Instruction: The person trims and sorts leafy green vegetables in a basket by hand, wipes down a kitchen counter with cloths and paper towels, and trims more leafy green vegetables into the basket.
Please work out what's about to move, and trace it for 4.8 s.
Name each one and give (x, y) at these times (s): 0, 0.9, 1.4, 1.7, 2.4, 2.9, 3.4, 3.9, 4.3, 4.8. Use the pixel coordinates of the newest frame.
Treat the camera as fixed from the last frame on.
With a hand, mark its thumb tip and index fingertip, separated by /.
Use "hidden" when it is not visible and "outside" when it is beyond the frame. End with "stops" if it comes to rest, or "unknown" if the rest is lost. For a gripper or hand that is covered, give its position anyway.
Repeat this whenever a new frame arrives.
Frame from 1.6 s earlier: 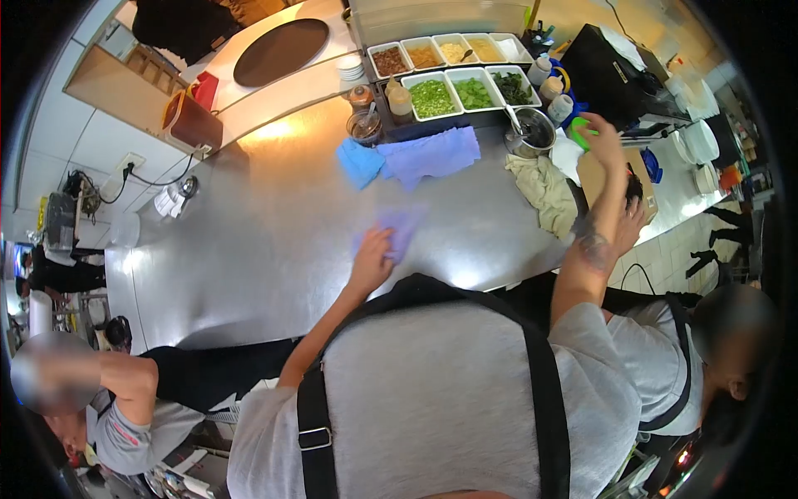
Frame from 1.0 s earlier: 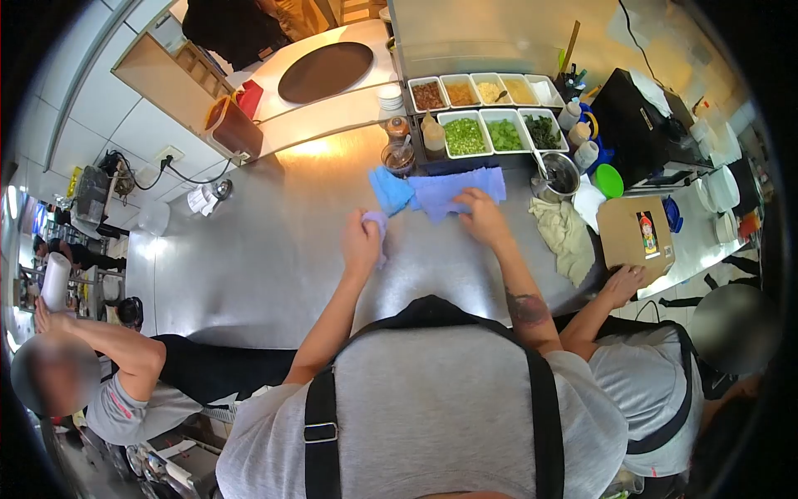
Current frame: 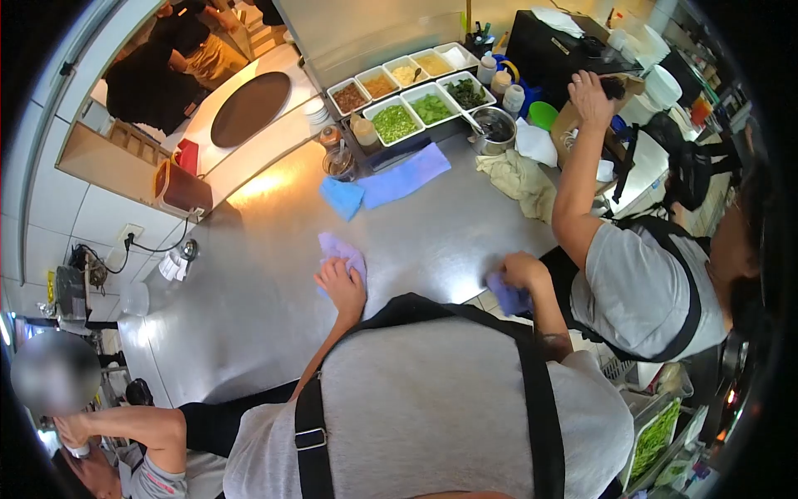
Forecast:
purple cloth: (342, 258) (406, 187) stops
purple cloth: (507, 292) (403, 339) (422, 343) (444, 372) (507, 468) (536, 493) outside outside outside outside
left hand: (352, 268)/(348, 260) (392, 317)/(400, 317) (407, 311)/(409, 306) (439, 357)/(439, 350) (499, 448)/(505, 452) (523, 475)/(528, 472) outside outside (614, 498)/(616, 497) outside
right hand: (501, 279)/(498, 272) (411, 352)/(418, 325) (443, 385)/(449, 365) (458, 393)/(474, 380) (501, 472)/(532, 473) outside outside outside outside outside

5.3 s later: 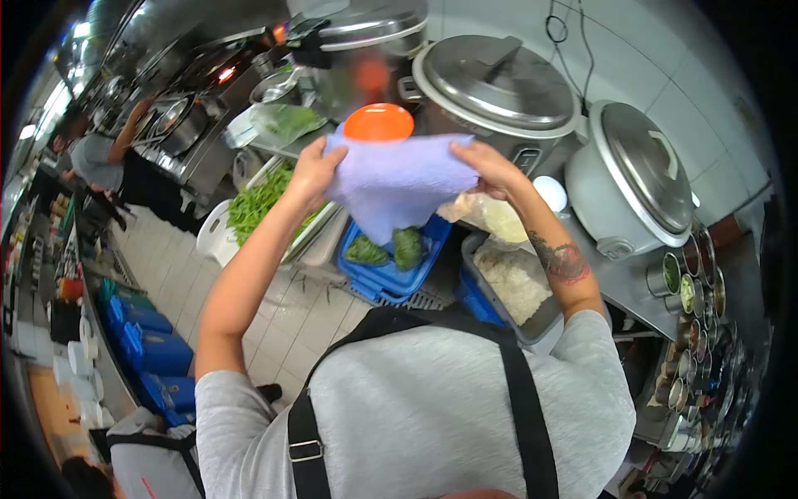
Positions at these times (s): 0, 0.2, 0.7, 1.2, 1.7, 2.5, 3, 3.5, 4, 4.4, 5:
purple cloth: (397, 178) (410, 201) (444, 160) (525, 54) (516, 82) (509, 87) (509, 87) (509, 87) (509, 87) hidden hidden
white plastic stool: (219, 237) (219, 237) (219, 237) (219, 237) (219, 237) (219, 237) (219, 237) (219, 237) (238, 244) (230, 244) (228, 238)
white basket of leafy greens: (272, 206) (272, 206) (272, 206) (272, 206) (272, 206) (272, 206) (272, 206) (284, 211) stops
left hand: (346, 150)/(347, 145) (378, 161)/(371, 148) (386, 163)/(397, 141) (487, 47)/(480, 40) (473, 87)/(460, 81) (279, 392)/(273, 386) (243, 333)/(241, 324) (203, 269)/(202, 264) (222, 219)/(218, 208) (216, 228)/(213, 221) (218, 238)/(217, 235)
right hand: (456, 147)/(448, 154) (462, 176)/(452, 166) (508, 172)/(496, 139) (582, 48)/(578, 40) (553, 65)/(553, 56) (286, 113)/(283, 88) (278, 180)/(277, 159) (298, 226)/(316, 204) (300, 219)/(315, 204) (231, 228)/(240, 209) (249, 219)/(251, 205)

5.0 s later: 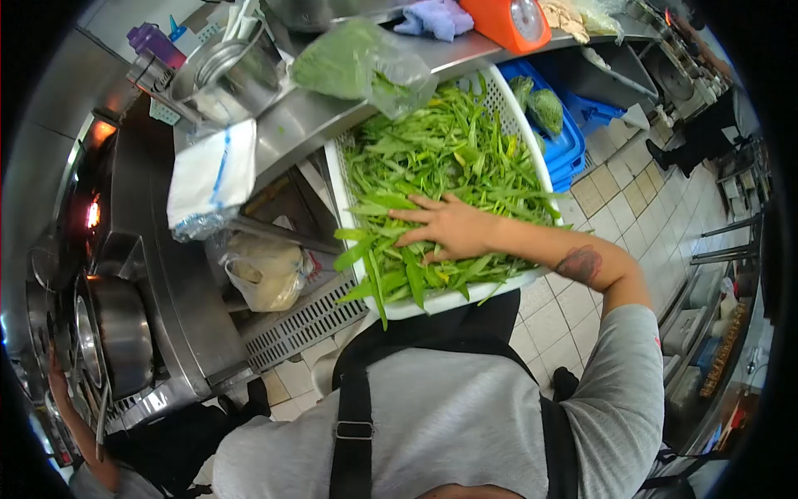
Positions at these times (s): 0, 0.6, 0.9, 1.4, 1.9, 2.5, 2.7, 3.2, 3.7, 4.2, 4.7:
bunch of leafy green stalks: hidden hidden hidden (478, 173) (495, 135) (472, 153) (505, 159) (540, 157) (487, 171) (483, 172) (490, 186)
left hand: (326, 382)/(318, 383) (308, 370)/(303, 372) (339, 224)/(344, 217) (436, 127)/(437, 123) (458, 121)/(460, 121) (451, 115)/(453, 117) (444, 125)/(445, 122) (422, 138)/(423, 140) (467, 135)/(460, 125) (480, 149)/(480, 145) (482, 152)/(484, 154)
right hand: (430, 265)/(401, 244) (392, 299)/(372, 284) (422, 269)/(412, 266) (488, 174)/(483, 160) (505, 116)/(503, 112) (484, 153)/(483, 132) (519, 139)/(516, 140) (552, 138)/(542, 130) (505, 159)/(504, 150) (497, 170)/(500, 160) (519, 155)/(503, 159)

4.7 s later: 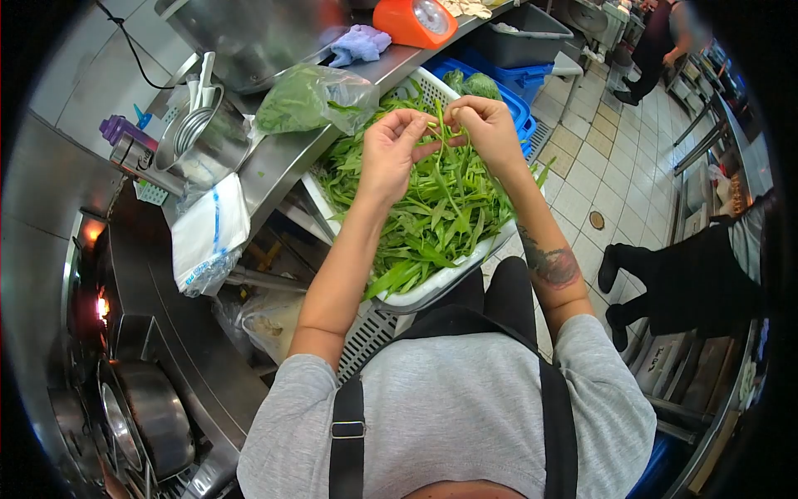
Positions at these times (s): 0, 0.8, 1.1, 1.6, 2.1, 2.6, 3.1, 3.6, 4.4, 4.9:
bunch of leafy green stalks: (443, 143) (504, 139) (521, 140) (474, 179) (476, 186) (443, 152) (434, 153) (414, 99) (420, 62) (437, 116)
left hand: (424, 118)/(427, 120) (435, 190)/(429, 191) (386, 152)/(385, 149) (359, 149)/(387, 128) (378, 146)/(397, 125) (364, 154)/(394, 130) (367, 155)/(393, 125) (391, 161)/(380, 116) (423, 84)/(413, 77) (402, 65)/(395, 77)
right hand: (455, 110)/(444, 119) (518, 103)/(504, 107) (526, 88)/(514, 88) (456, 171)/(452, 166) (462, 177)/(459, 167) (434, 134)/(420, 126) (430, 138)/(428, 136) (422, 78)/(420, 70) (432, 43)/(422, 33) (430, 112)/(436, 105)

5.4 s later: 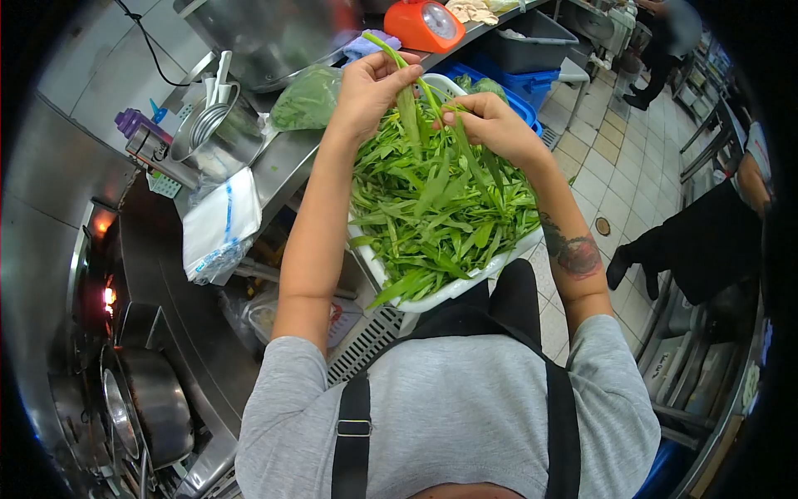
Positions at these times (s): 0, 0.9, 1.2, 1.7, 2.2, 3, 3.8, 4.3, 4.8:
bunch of leafy green stalks: (459, 135) (459, 107) (458, 96) (479, 87) (457, 175) (496, 131) (480, 110) (556, 131) (554, 182)
left hand: (415, 67)/(417, 63) (420, 65)/(424, 61) (430, 48)/(430, 46) (431, 51)/(434, 48) (441, 226)/(430, 207) (404, 90)/(417, 89) (443, 63)/(445, 68) (436, 196)/(448, 175) (404, 138)/(403, 142)
right hand: (447, 118)/(441, 127) (453, 60)/(446, 56) (441, 57)/(441, 56) (471, 38)/(460, 47) (435, 165)/(442, 151) (482, 129)/(476, 119) (466, 76)/(463, 69) (551, 77)/(537, 84) (536, 121)/(525, 129)

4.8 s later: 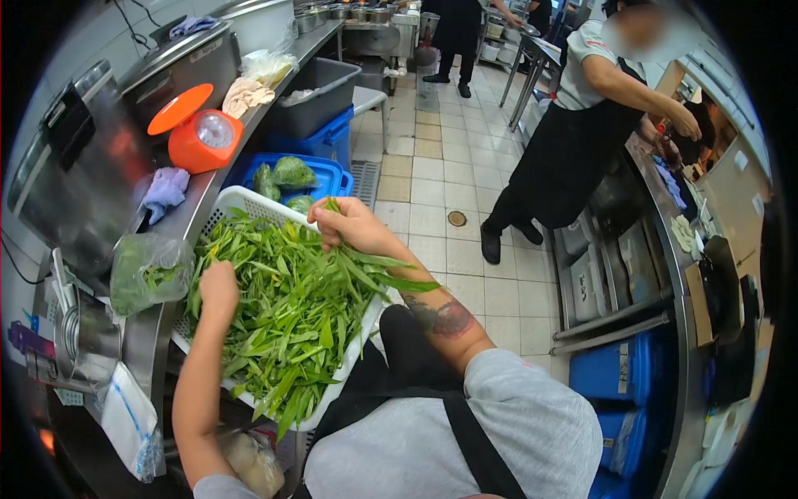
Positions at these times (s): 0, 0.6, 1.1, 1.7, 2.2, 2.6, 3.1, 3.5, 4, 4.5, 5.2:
clear plastic bag of greens: (150, 272) (130, 278) (134, 277) (107, 265) (90, 281) (92, 290) stops
bunch of leafy green stalks: (359, 256) (278, 265) (255, 236) (246, 223) (278, 236) (232, 199) (228, 205) (245, 238) (234, 245) (214, 249) (281, 178)
left hand: (224, 273)/(225, 276) (162, 230)/(160, 234) (207, 288)/(191, 264) (135, 269)/(128, 251) (121, 254)/(114, 251) (147, 246)/(142, 238) (156, 212)/(156, 201) (145, 227)/(148, 213) (156, 238)/(155, 226) (158, 206)/(157, 192) (242, 260)/(242, 249)
right hand: (314, 210)/(309, 221) (232, 262)/(236, 259) (219, 228)/(226, 222) (204, 213)/(214, 213) (260, 228)/(257, 211) (192, 197)/(190, 178) (177, 190)/(181, 170) (202, 232)/(208, 230) (210, 200)/(210, 204) (170, 205)/(174, 203) (266, 116)/(260, 129)

